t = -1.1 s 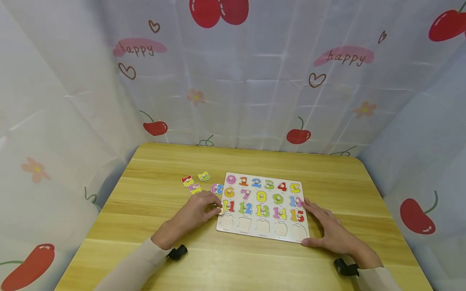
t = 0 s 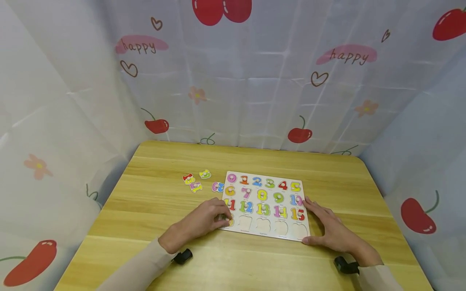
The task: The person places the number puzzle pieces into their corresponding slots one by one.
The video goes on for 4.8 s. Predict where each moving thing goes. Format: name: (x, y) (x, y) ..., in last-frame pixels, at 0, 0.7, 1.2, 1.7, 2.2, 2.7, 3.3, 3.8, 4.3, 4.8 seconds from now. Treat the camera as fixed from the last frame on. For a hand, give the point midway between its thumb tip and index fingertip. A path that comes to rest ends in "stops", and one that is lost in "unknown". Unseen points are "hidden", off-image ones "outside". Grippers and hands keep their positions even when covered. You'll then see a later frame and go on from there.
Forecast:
yellow and pink number 17 piece: (196, 187) (196, 187) (196, 187) (198, 191) (199, 191) (198, 192) (216, 201) (238, 222) (246, 224) (247, 225)
left hand: (232, 222) (223, 207) (201, 188) (202, 191) (201, 191) (202, 191) (222, 202) (243, 220) (250, 225) (251, 225)

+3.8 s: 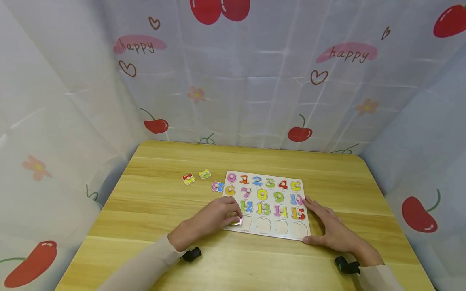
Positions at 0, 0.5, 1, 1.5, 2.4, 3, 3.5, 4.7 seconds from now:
red and yellow number 18 piece: (189, 179) (189, 179) (189, 179) (189, 179) (190, 179) (190, 179) (190, 180) (238, 202)
left hand: (243, 219) (250, 224) (251, 225) (248, 221) (203, 179) (192, 179) (192, 179) (243, 204)

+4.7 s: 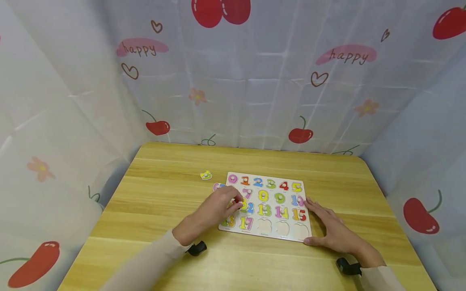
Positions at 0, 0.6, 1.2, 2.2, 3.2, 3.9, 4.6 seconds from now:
red and yellow number 18 piece: (239, 203) (262, 225) stops
left hand: (244, 205) (265, 224) (270, 224) (271, 226) (241, 194) (213, 176) (209, 175)

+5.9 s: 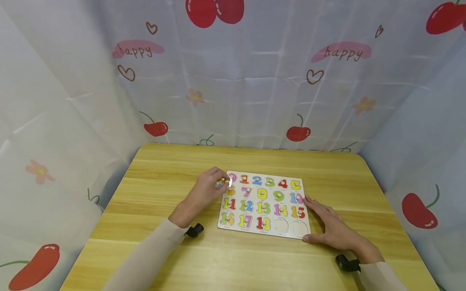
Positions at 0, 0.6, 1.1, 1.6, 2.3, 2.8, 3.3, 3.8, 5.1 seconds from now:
yellow and green number 19 piece: (225, 183) (253, 201) (277, 222) (282, 225) stops
left hand: (231, 183) (260, 203) (280, 224) (285, 225) (286, 226) (287, 226) (287, 226) (287, 226) (269, 205)

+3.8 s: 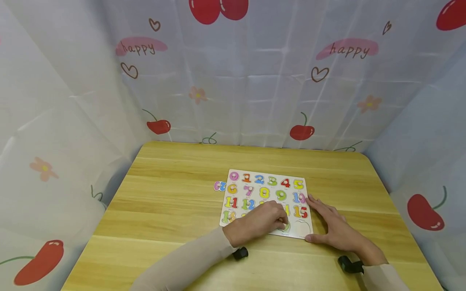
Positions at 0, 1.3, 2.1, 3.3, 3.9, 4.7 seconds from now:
blue and pink number 20 piece: (220, 186) (220, 186) (221, 185) (220, 185) (251, 194) (303, 226)
left hand: (289, 225) (272, 205) (225, 185) (223, 186) (259, 196) (307, 227)

